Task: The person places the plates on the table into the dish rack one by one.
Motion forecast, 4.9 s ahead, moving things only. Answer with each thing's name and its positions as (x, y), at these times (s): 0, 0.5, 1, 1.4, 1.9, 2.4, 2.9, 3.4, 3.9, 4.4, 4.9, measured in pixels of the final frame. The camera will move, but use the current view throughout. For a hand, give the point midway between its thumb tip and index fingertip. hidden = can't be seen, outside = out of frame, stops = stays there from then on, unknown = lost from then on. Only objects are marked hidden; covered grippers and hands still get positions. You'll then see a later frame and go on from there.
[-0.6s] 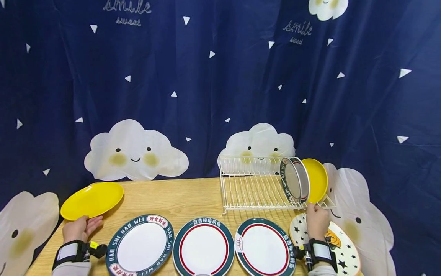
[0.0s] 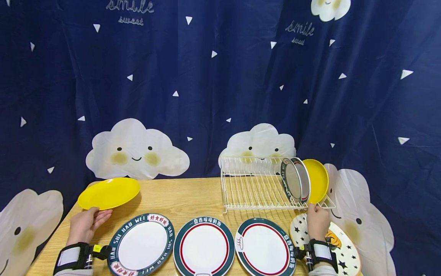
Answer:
yellow plate: (109, 193) (142, 180) (178, 178) (201, 185) (222, 198) (228, 200) (250, 196) (279, 182) (288, 162) (286, 173) (285, 181)
left hand: (97, 205) (128, 191) (161, 191) (185, 196) (206, 208) (212, 213) (214, 204) (224, 194) (228, 194) stops
right hand: (315, 211) (314, 211) (314, 210) (293, 207) (256, 210) (255, 210) (278, 206) (309, 196) (312, 175) (301, 174) (299, 180)

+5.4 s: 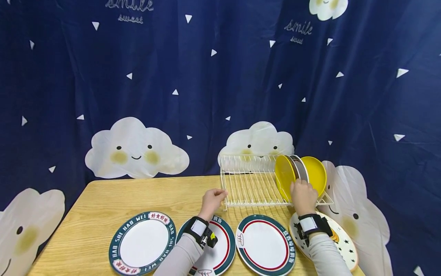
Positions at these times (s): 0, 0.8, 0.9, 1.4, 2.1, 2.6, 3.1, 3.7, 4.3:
yellow plate: (286, 178) (222, 177) stops
white wire dish rack: (271, 182) (271, 182) (271, 182) (271, 182) (263, 182) (248, 182) (230, 183) (216, 184) (205, 185)
left hand: (228, 192) (228, 191) (228, 191) (228, 191) (218, 193) (201, 194) (180, 195) (164, 197) (151, 199)
right hand: (297, 184) (300, 193) (300, 195) (312, 203) (321, 204) (306, 203) (288, 203) (273, 203) (263, 203)

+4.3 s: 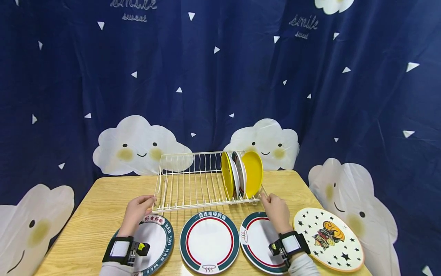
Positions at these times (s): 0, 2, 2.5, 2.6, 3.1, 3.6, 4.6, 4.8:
star-patterned cartoon plate: (329, 239) hidden hidden hidden (327, 231) (313, 198) (232, 157) (224, 152)

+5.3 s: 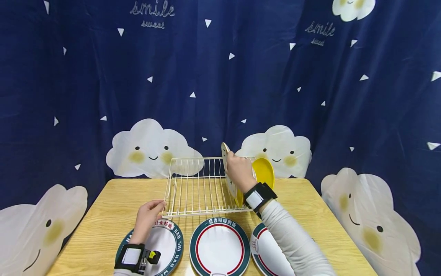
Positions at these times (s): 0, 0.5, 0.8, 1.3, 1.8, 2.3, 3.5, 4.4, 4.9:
star-patterned cartoon plate: (229, 169) (228, 177) (227, 178) (227, 179) (224, 180) (224, 180) (227, 183) stops
right hand: (233, 160) (232, 167) (230, 168) (230, 170) (225, 178) (225, 180) (302, 208) (308, 252) (309, 251)

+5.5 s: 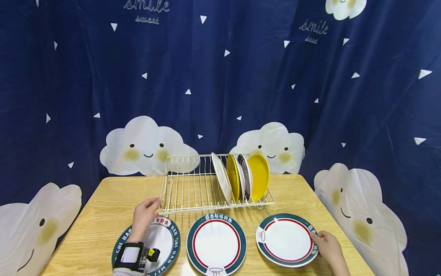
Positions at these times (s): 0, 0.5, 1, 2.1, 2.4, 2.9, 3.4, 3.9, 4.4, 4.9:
teal-rimmed plate with red ring: (287, 240) (311, 219) (306, 190) (216, 151) (204, 157) (204, 172) (205, 177) (208, 178) (211, 178) (212, 178)
right hand: (315, 237) (343, 220) (338, 193) (233, 150) (211, 148) (201, 159) (204, 165) (206, 168) (211, 172) (213, 178)

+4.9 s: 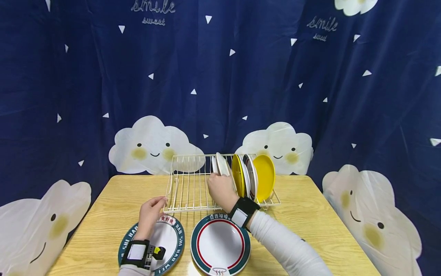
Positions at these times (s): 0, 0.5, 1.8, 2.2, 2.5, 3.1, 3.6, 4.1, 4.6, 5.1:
teal-rimmed plate with red ring: (220, 245) (220, 245) (221, 245) (227, 246) (234, 247) (246, 246) (244, 244) (231, 220) (217, 180) (210, 161)
right hand: (217, 178) (219, 193) (243, 236) (250, 240) (258, 240) (268, 235) (264, 228) (251, 201) (238, 168) (222, 151)

